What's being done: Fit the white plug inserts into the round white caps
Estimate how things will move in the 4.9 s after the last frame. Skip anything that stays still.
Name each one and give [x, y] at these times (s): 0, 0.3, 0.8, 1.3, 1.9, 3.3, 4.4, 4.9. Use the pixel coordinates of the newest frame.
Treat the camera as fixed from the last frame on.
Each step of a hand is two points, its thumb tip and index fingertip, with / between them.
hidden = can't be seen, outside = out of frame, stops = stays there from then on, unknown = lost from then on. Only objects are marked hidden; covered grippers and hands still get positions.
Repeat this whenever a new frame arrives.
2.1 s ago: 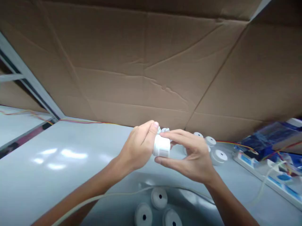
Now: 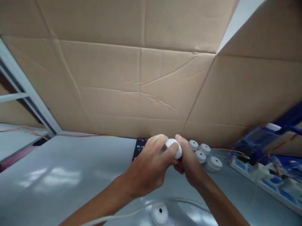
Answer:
round white cap: [176, 149] [175, 144] [177, 143] [173, 143] stops
round white cap: [160, 213] [160, 213] [160, 213] [160, 213] [160, 213] [168, 164] [172, 148] [172, 142]
white plug insert: [162, 142] [162, 142] [162, 142] [162, 142] hidden [154, 140] [159, 144] [159, 138]
left hand: [170, 157]/[180, 150] [163, 155]/[173, 145] [158, 151]/[160, 148] [160, 152]/[162, 146] [162, 153]/[167, 136] [165, 148]/[160, 133] [164, 154]/[166, 143] [164, 149]/[162, 131]
right hand: [174, 134]/[175, 157] [173, 135]/[181, 150] [174, 144]/[175, 142] [175, 144]/[172, 136] [165, 154]/[163, 154] [172, 173]/[163, 161] [170, 136]/[165, 150] [171, 135]/[166, 142]

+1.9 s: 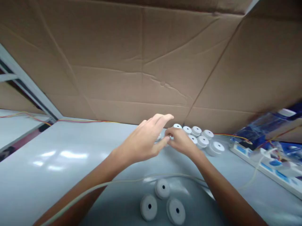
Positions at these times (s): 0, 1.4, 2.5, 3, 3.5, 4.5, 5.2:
round white cap: [163, 188] [172, 148] [178, 131] [178, 125] [179, 129] [184, 138] [184, 138]
white plug insert: hidden [158, 125] [164, 128] [165, 121] [166, 126] hidden hidden
round white cap: [149, 207] [149, 207] [149, 207] [149, 207] [149, 207] [149, 207] [153, 176]
white plug insert: [163, 137] [163, 137] [163, 137] [163, 137] [163, 137] [157, 136] [162, 142]
left hand: [167, 137]/[173, 120] [171, 132]/[166, 117] [171, 137]/[173, 126] [171, 133]/[168, 114] [170, 125]/[159, 110] [156, 140]/[160, 133] [162, 145]/[163, 139]
right hand: [168, 138]/[166, 139] [176, 155]/[167, 145] [177, 119]/[171, 134] [179, 118]/[171, 126] [178, 123]/[176, 128] [167, 154]/[161, 149] [155, 189]/[145, 177]

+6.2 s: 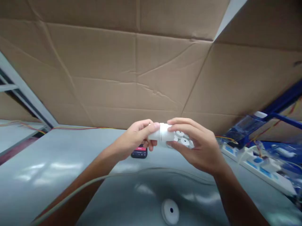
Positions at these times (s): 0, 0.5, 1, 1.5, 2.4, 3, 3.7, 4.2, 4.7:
round white cap: [166, 134] [170, 132] [168, 135] [175, 133] [170, 126] [163, 130] stops
white plug insert: [154, 133] [157, 130] [157, 135] [161, 133] [158, 127] hidden hidden hidden hidden
white plug insert: [152, 131] [152, 131] [152, 131] [152, 131] [152, 131] [152, 131] [152, 131] [150, 134] [151, 138]
left hand: [162, 125]/[158, 136] [164, 141]/[162, 125] [163, 125]/[158, 138] [168, 145]/[168, 121] [165, 130]/[163, 129] [158, 136]/[159, 131] [151, 139]/[153, 134] [150, 135]/[151, 133] [150, 142]/[153, 137]
right hand: [171, 140]/[167, 131] [169, 140]/[170, 124] [170, 145]/[169, 134] [176, 127]/[170, 128] [172, 129]/[173, 119] [162, 131]/[162, 126] [163, 132]/[160, 130] [158, 139]/[150, 129] [156, 141]/[154, 142]

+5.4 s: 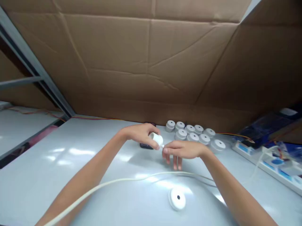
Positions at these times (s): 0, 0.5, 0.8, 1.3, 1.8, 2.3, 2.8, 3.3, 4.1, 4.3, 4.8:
round white cap: [177, 198] [173, 197] [173, 187] [166, 161] [176, 126] [177, 129] [178, 129] [191, 144] [179, 140] [177, 140] [176, 138]
white plug insert: [157, 140] [161, 143] [162, 143] [164, 122] [164, 121] [165, 127] [165, 129] [180, 144] [172, 139] [171, 139] [169, 138]
left hand: [161, 149]/[157, 144] [165, 153]/[162, 150] [165, 154]/[163, 150] [168, 126]/[167, 119] [172, 119]/[164, 120] [168, 114]/[161, 125] [166, 115]/[164, 126] [179, 132]/[177, 134] [170, 131]/[172, 134] [167, 128]/[168, 135] [165, 130]/[166, 137]
right hand: [162, 150]/[165, 158] [176, 210]/[162, 185] [169, 188]/[162, 171] [171, 167]/[161, 158] [176, 131]/[185, 134] [174, 135]/[178, 125] [173, 137]/[177, 133] [186, 125]/[188, 133] [183, 129]/[178, 141] [180, 133]/[175, 140] [176, 132]/[172, 138]

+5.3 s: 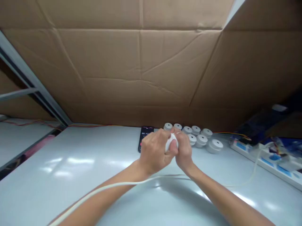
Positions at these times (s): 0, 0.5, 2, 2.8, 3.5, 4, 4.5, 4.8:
round white cap: [173, 141] [184, 145] [185, 136] [183, 141] [177, 152] [171, 157] [168, 131] [166, 133]
white plug insert: [167, 142] [168, 143] [172, 135] [169, 143] hidden hidden [162, 134] hidden
left hand: [172, 140]/[172, 139] [174, 137]/[171, 141] [182, 141]/[175, 136] [182, 156]/[173, 143] [179, 158]/[178, 154] [167, 166]/[178, 152] [167, 140]/[165, 132] [161, 138]/[159, 130]
right hand: [175, 130]/[172, 141] [183, 141]/[175, 142] [187, 130]/[178, 130] [179, 136]/[177, 135] [165, 156]/[161, 142] [154, 158]/[148, 138] [165, 126]/[164, 126] [163, 135]/[164, 128]

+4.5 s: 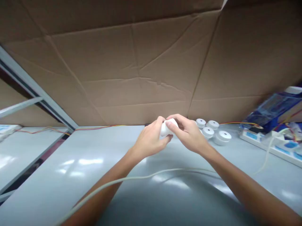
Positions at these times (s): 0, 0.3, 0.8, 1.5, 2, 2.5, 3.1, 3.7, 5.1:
left hand: [170, 136]/[167, 127] [164, 134]/[162, 127] [160, 132]/[158, 128] [141, 127]/[143, 128] [141, 127]/[143, 128] [142, 127]/[143, 128] [145, 128]/[143, 125] [145, 128]/[143, 126] [142, 139]/[143, 140]
right hand: [166, 122]/[165, 121] [167, 131]/[166, 124] [172, 131]/[170, 126] [170, 128]/[170, 120] [171, 127]/[170, 120] [172, 127]/[170, 120] [157, 144]/[153, 130] outside [189, 157]/[203, 166]

